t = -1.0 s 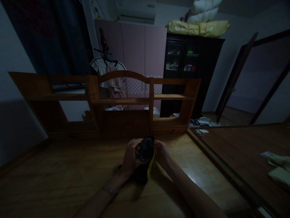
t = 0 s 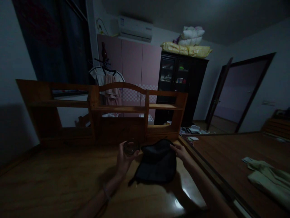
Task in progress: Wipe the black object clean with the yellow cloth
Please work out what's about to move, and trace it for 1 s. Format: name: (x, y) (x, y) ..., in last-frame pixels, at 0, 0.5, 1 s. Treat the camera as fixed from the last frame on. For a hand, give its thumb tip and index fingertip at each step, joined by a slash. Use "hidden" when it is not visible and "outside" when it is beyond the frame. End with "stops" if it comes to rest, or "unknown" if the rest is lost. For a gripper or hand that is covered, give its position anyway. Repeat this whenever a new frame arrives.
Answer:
small round black object: (130, 148) (151, 140) (155, 140)
yellow cloth with black backing: (156, 163) (187, 133) (169, 168)
left hand: (137, 150)/(128, 143) (156, 141)/(150, 138) (160, 143)/(154, 138)
right hand: (170, 144)/(168, 146) (181, 129)/(180, 130) (161, 191)/(155, 179)

